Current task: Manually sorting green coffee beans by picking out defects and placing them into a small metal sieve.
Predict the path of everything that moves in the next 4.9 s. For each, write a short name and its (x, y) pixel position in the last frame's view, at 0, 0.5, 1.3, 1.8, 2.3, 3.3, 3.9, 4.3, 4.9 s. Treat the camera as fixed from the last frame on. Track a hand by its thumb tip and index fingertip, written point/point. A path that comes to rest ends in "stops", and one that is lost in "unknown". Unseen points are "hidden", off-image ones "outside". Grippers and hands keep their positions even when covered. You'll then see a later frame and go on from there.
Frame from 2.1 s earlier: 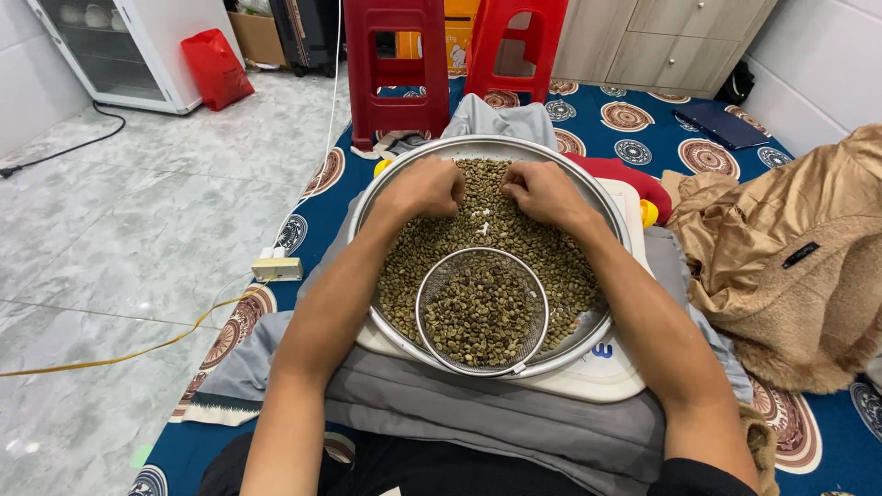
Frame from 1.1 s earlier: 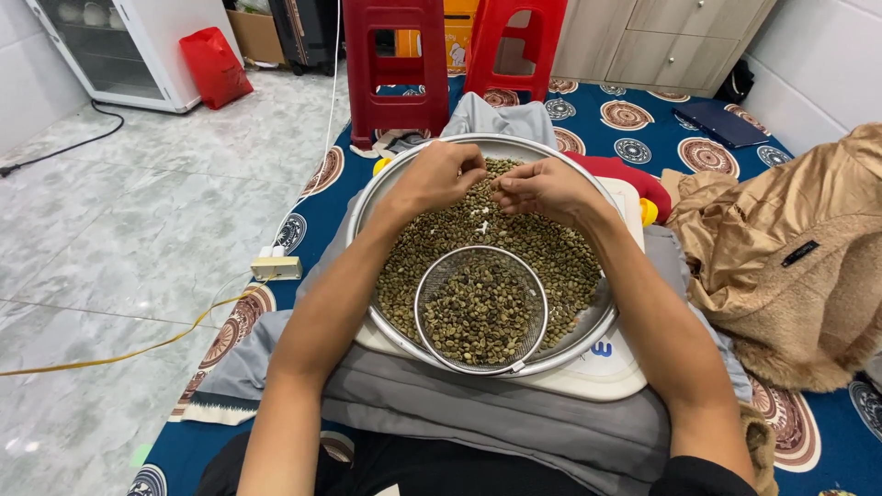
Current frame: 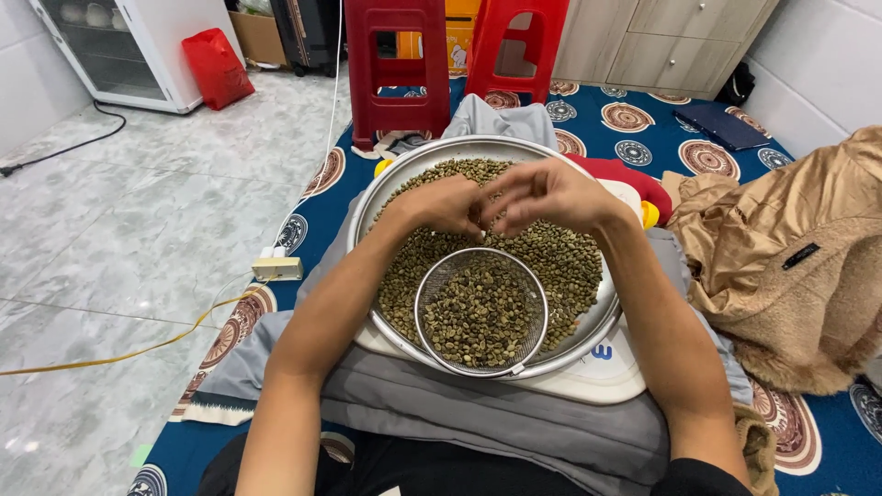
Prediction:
left hand: (480, 237)/(481, 235) (475, 204)/(475, 206) (482, 196)/(477, 192) (473, 199)/(480, 198) (482, 191)/(488, 192) (484, 207)/(486, 206) (479, 194)/(482, 193) (483, 193)/(486, 196) (495, 194)/(494, 199)
right hand: (510, 215)/(485, 194) (510, 230)/(506, 224) (512, 200)/(520, 201) (500, 257)/(489, 253) (520, 205)/(521, 199) (514, 200)/(515, 202) (514, 192)/(514, 194) (516, 195)/(518, 192) (517, 198)/(523, 198)

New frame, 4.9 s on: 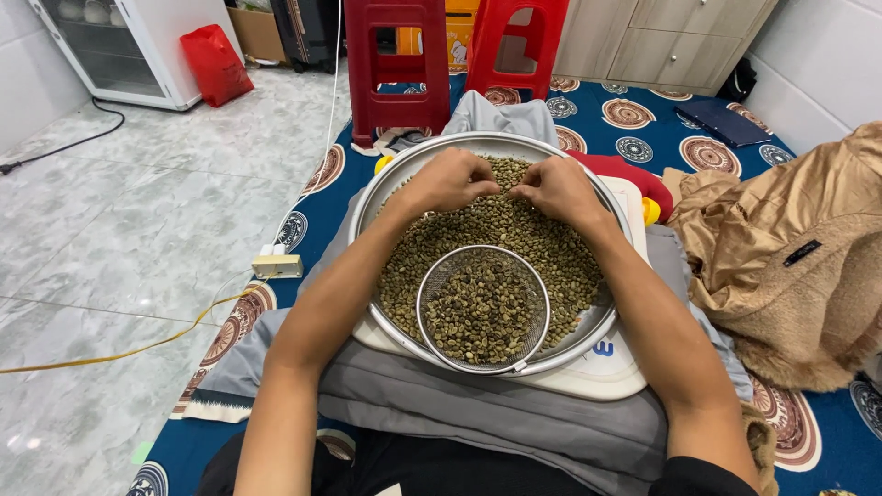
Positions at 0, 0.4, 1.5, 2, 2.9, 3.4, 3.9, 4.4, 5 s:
left hand: (494, 190)/(493, 196) (490, 197)/(494, 201) (474, 195)/(483, 191) (441, 185)/(451, 184) (486, 220)/(488, 223) (439, 221)/(441, 208) (484, 170)/(484, 172) (484, 177)/(482, 177) (487, 181)/(490, 182)
right hand: (517, 194)/(522, 194) (518, 191)/(522, 190) (506, 204)/(498, 212) (532, 186)/(527, 183) (503, 226)/(500, 200) (512, 204)/(507, 193) (521, 182)/(522, 182) (518, 191)/(519, 188) (524, 172)/(524, 170)

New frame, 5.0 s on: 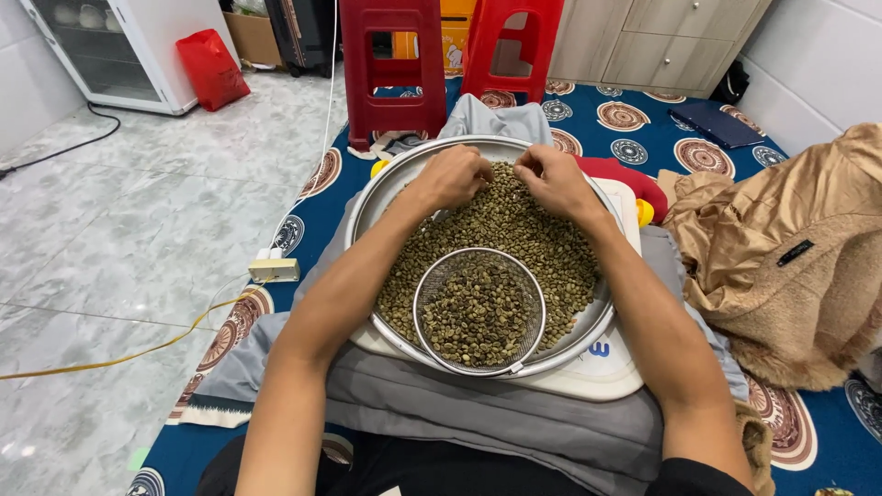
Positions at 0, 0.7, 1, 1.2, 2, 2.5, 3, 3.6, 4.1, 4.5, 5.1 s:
left hand: (483, 182)/(485, 183) (501, 233)/(495, 238) (516, 228)/(519, 220) (511, 222)/(515, 207) (479, 178)/(485, 182) (469, 182)/(475, 183) (471, 186)/(467, 191) (464, 174)/(473, 178) (481, 202)/(483, 202) (478, 183)/(480, 181) (476, 189)/(478, 184)
right hand: (519, 173)/(519, 171) (531, 232)/(530, 238) (533, 241)/(534, 235) (530, 215)/(530, 215) (516, 214)/(511, 210) (513, 202)/(512, 200) (483, 264)/(476, 261) (522, 197)/(522, 192) (526, 188)/(522, 185) (516, 199)/(519, 196) (519, 193)/(520, 191)

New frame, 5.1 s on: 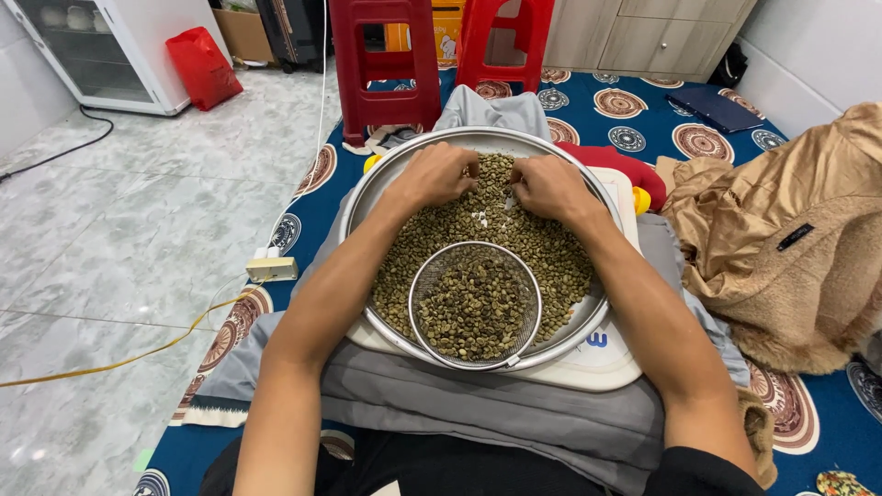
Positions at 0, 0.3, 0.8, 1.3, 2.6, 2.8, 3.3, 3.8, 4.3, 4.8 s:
green coffee bean: hidden hidden hidden hidden (480, 231) (472, 248) hidden hidden hidden hidden
left hand: (472, 183)/(473, 178) (481, 201)/(478, 201) (491, 184)/(485, 188) (483, 205)/(482, 195) (485, 225)/(489, 179) (482, 212)/(482, 202) (470, 179)/(471, 177) (363, 191)/(359, 195) (352, 192)/(355, 192) (411, 182)/(413, 180)
right hand: (516, 186)/(517, 184) (491, 200)/(498, 194) (513, 182)/(507, 177) (495, 185)/(498, 183) (487, 221)/(484, 228) (473, 241)/(470, 242) (491, 186)/(492, 180) (394, 198)/(390, 193) (386, 199)/(378, 202) (444, 175)/(441, 168)

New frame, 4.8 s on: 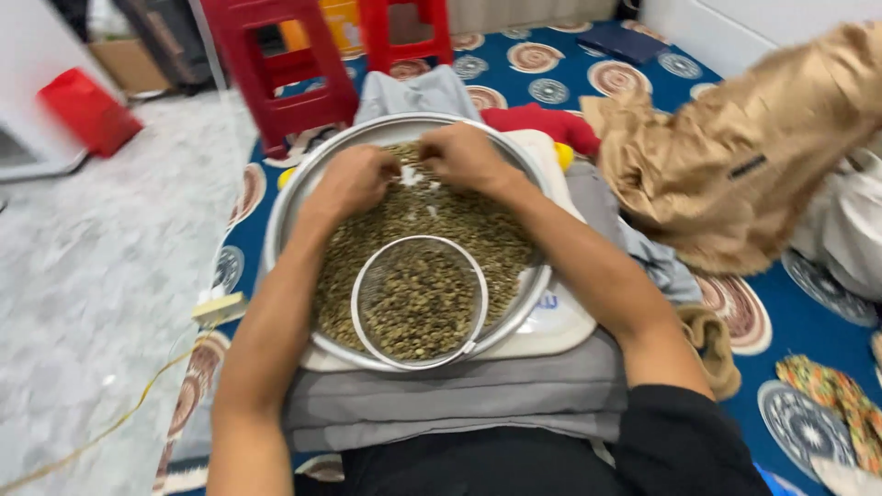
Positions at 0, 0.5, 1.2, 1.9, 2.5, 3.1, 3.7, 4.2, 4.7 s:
left hand: (393, 177)/(395, 175) (454, 191)/(454, 185) (463, 169)/(459, 174) (479, 180)/(474, 170) (461, 170)/(465, 174) (457, 175)/(461, 177) (453, 170)/(456, 172) (490, 195)/(486, 192) (497, 220)/(494, 226)
right hand: (426, 169)/(423, 162) (471, 180)/(464, 165) (505, 178)/(496, 174) (490, 188)/(484, 180) (503, 176)/(499, 167) (491, 188)/(491, 184) (460, 238)/(456, 235) (507, 184)/(503, 178) (508, 186)/(503, 182)

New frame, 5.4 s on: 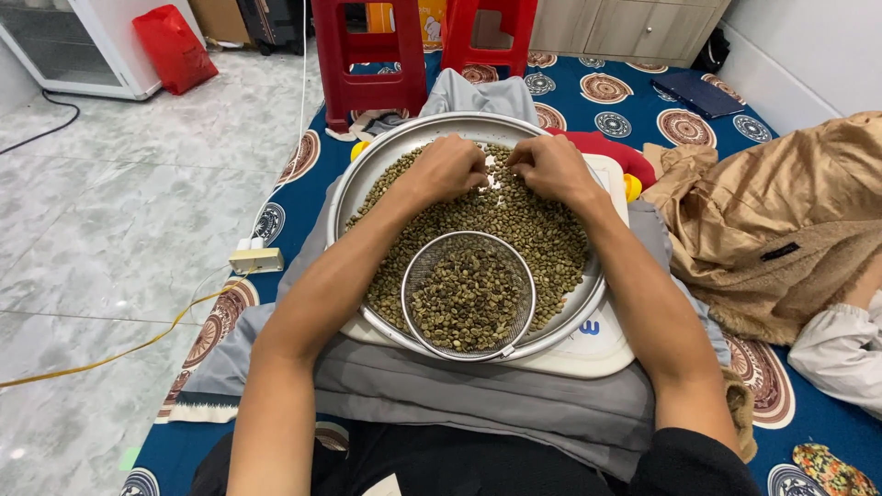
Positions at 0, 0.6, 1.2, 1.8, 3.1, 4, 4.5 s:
left hand: (481, 177)/(480, 179) (475, 176)/(474, 178) (469, 172)/(465, 172) (472, 169)/(473, 169) (474, 161)/(480, 168) (480, 171)/(481, 172) (487, 179)/(488, 180)
right hand: (517, 172)/(510, 167) (502, 200)/(498, 187) (516, 197)/(517, 189) (517, 222)/(523, 219) (519, 222)/(520, 217) (519, 219)/(518, 214) (516, 211)/(512, 206)

